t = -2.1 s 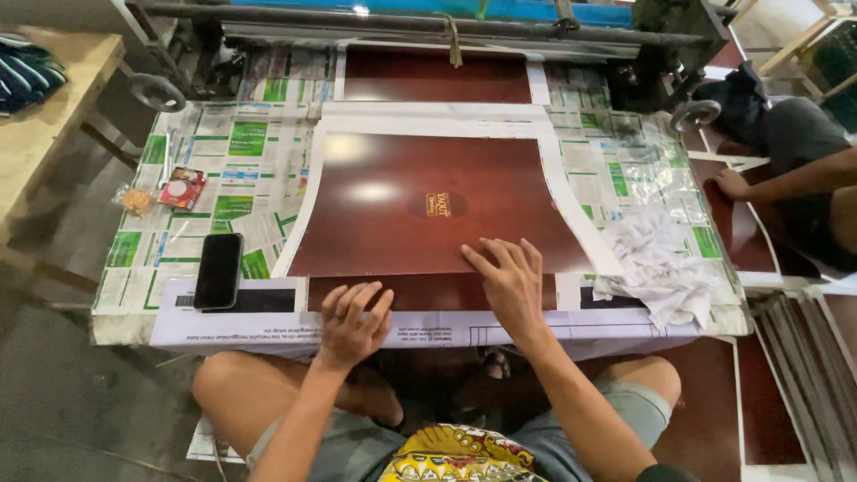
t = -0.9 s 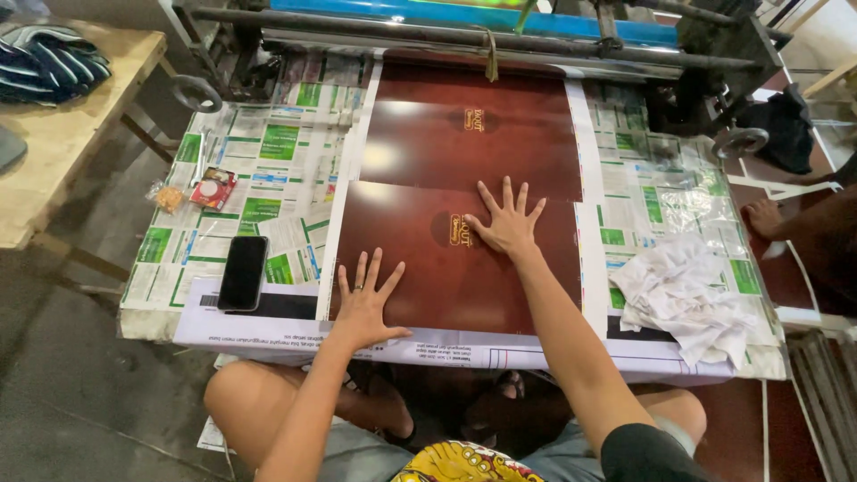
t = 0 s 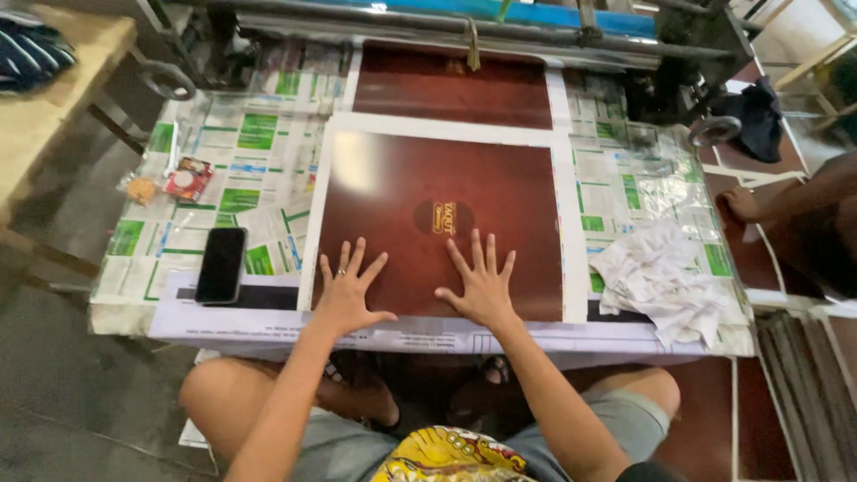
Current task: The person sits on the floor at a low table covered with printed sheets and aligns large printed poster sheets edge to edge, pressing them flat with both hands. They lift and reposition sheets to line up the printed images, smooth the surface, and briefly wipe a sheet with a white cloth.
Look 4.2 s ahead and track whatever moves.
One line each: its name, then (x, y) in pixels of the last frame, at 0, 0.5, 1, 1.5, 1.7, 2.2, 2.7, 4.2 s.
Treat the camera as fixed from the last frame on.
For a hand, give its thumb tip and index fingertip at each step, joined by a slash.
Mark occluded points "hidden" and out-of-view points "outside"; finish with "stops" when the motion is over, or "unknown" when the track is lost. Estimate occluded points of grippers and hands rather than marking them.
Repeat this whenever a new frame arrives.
maroon printed sheet with gold logo: (442, 218) (442, 218) (453, 220) (465, 206) (459, 185) (462, 137) (453, 100) hidden
maroon printed sheet with gold logo: hidden hidden (444, 303) (444, 303) (444, 303) (444, 303) (444, 303) (471, 202)
left hand: (396, 320)/(384, 255) (393, 309)/(375, 256) (409, 336)/(406, 317) (419, 326)/(413, 302) (421, 329)/(412, 293) (416, 328)/(408, 297) stops
right hand: (437, 287)/(453, 239) (466, 322)/(455, 279) (492, 284)/(481, 270) (503, 260)/(499, 252) (481, 274)/(476, 257) (455, 225)/(468, 190) (453, 172)/(464, 139) (478, 298)/(472, 269)

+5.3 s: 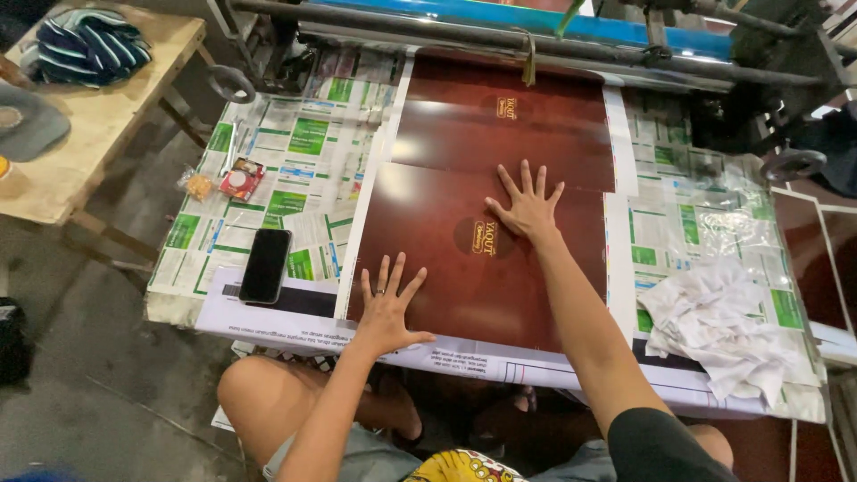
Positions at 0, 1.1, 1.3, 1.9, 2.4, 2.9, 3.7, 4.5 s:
maroon printed sheet with gold logo: (508, 112) (524, 94) (524, 94) hidden hidden hidden hidden hidden
maroon printed sheet with gold logo: (482, 244) (493, 238) (491, 235) (509, 208) (510, 159) (507, 111) (514, 111) hidden
maroon printed sheet with gold logo: hidden hidden hidden (486, 319) (486, 319) (486, 319) (486, 319) (519, 215)
left hand: (434, 343)/(424, 270) (437, 322)/(428, 277) (437, 315)/(424, 277) (442, 348)/(441, 321) (434, 343)/(438, 315) (427, 339)/(434, 308) (433, 345)/(439, 307) (439, 357)/(436, 315)
right hand: (485, 202)/(502, 165) (509, 344)/(497, 298) (511, 340)/(497, 294) (533, 296)/(527, 277) (496, 263)/(513, 224) (496, 204)/(511, 170) (497, 364)/(492, 313) (499, 316)/(508, 282)

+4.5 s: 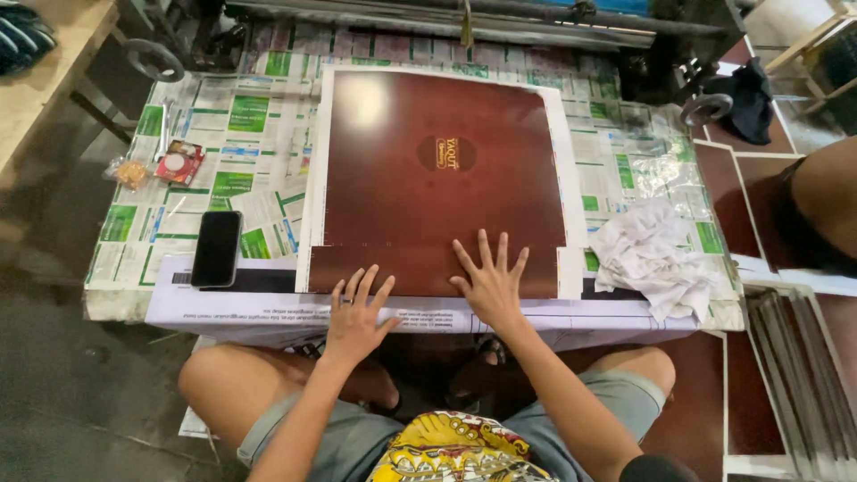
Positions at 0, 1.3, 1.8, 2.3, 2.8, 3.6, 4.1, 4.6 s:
maroon printed sheet with gold logo: (446, 154) (447, 63) (447, 63) (447, 63) hidden hidden hidden hidden
maroon printed sheet with gold logo: (428, 273) (428, 273) (443, 197) (448, 176) (444, 121) (438, 67) (448, 61) (448, 61)
maroon printed sheet with gold logo: hidden hidden hidden (439, 270) (439, 270) (439, 270) (447, 203) (463, 159)
left hand: (400, 316)/(391, 276) (380, 303)/(381, 274) (378, 293)/(390, 270) (400, 313)/(394, 283) (400, 314)/(394, 285) (389, 304)/(387, 275) (398, 302)/(392, 278) (401, 307)/(396, 282)
right hand: (453, 270)/(457, 235) (441, 173)/(460, 141) (475, 293)/(458, 265) (451, 290)/(461, 251) (446, 221)/(460, 182) (444, 157)/(458, 122) (472, 321)/(453, 264) (454, 288)/(461, 250)

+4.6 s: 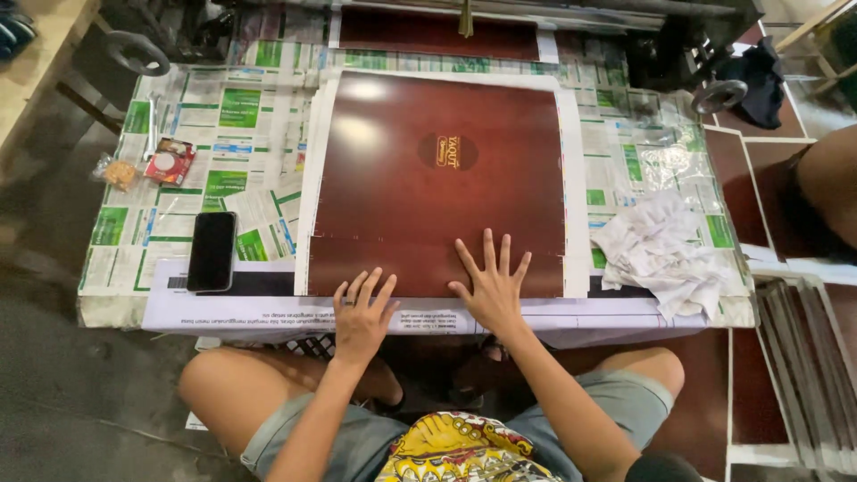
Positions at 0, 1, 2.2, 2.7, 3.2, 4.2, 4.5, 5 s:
maroon printed sheet with gold logo: (446, 151) (433, 70) hidden hidden hidden hidden hidden hidden
maroon printed sheet with gold logo: (431, 272) (431, 272) (453, 168) (445, 139) (438, 92) (445, 67) (445, 67) hidden
maroon printed sheet with gold logo: hidden hidden (435, 281) (435, 281) (435, 281) (444, 207) (465, 190) (451, 149)
left hand: (396, 301)/(391, 276) (390, 306)/(386, 278) (406, 309)/(403, 272) (400, 308)/(395, 271) (398, 312)/(395, 276) (404, 300)/(401, 274) (408, 326)/(399, 289) (406, 323)/(399, 290)
right hand: (450, 281)/(457, 242) (443, 174)/(457, 137) (488, 264)/(473, 239) (442, 247)/(458, 207) (435, 186)/(453, 149) (488, 290)/(459, 252) (509, 277)/(495, 249) (448, 274)/(464, 229)

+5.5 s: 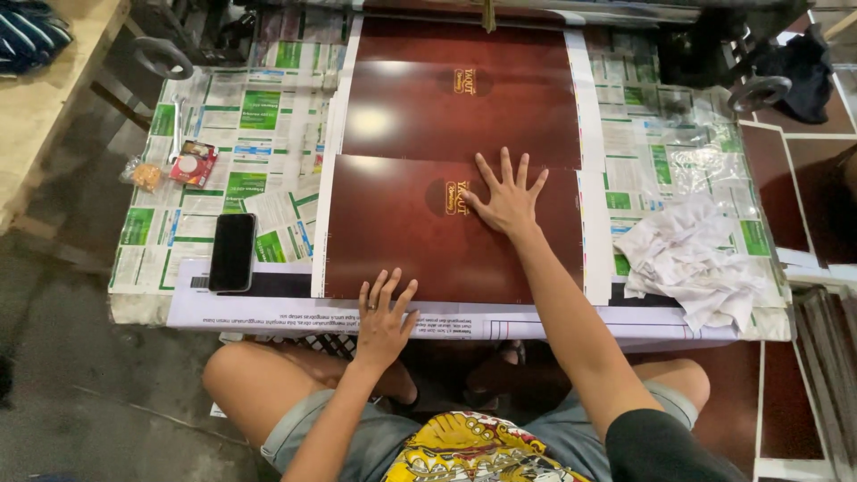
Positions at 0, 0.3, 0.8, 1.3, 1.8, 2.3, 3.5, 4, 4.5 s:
maroon printed sheet with gold logo: (463, 84) (459, 64) (464, 32) (464, 32) (464, 32) hidden hidden hidden hidden
maroon printed sheet with gold logo: (453, 225) (453, 225) (453, 225) (481, 183) (464, 148) (462, 97) (472, 55) (472, 55) hidden
maroon printed sheet with gold logo: hidden hidden hidden (461, 273) (461, 273) (461, 273) (461, 273) (532, 227) (472, 173)
left hand: (418, 312)/(414, 282) (417, 307)/(414, 279) (408, 292)/(410, 271) (420, 291)/(429, 285) (430, 309)/(426, 280) (429, 310)/(426, 282) (418, 305)/(418, 282) (427, 305)/(433, 296) (432, 317)/(427, 288)
right hand: (462, 196)/(479, 155) (458, 171)/(475, 132) (450, 166)/(471, 128) (524, 249)/(504, 228) (464, 277)/(478, 232) (463, 206)/(479, 166) (455, 258)/(474, 210) (499, 269)/(490, 241) (463, 281)/(478, 238)

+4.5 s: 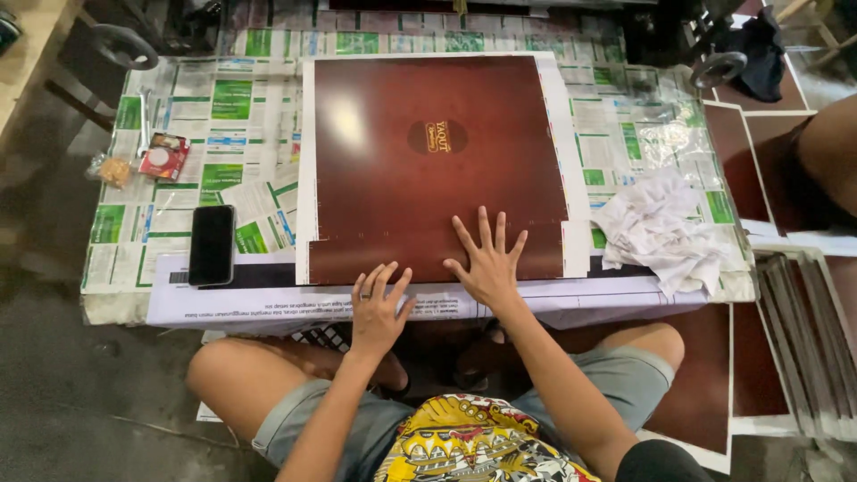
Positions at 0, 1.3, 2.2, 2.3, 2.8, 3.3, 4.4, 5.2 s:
maroon printed sheet with gold logo: (437, 137) (426, 40) (441, 29) (441, 29) hidden hidden hidden hidden
maroon printed sheet with gold logo: (428, 256) (428, 256) (446, 186) (445, 180) (446, 153) (440, 84) (434, 22) (434, 22)
maroon printed sheet with gold logo: hidden hidden hidden (436, 270) (436, 270) (436, 270) (436, 270) (455, 155)
left hand: (415, 299)/(408, 271) (409, 297)/(406, 271) (407, 284)/(405, 266) (404, 285)/(410, 270) (416, 307)/(412, 275) (415, 305)/(412, 278) (405, 289)/(400, 261) (426, 304)/(417, 276)
right hand: (443, 263)/(456, 220) (426, 140)/(444, 102) (484, 271)/(464, 245) (490, 254)/(470, 234) (451, 275)/(463, 234) (447, 190)/(459, 150) (445, 242)/(459, 195) (462, 278)/(468, 243)

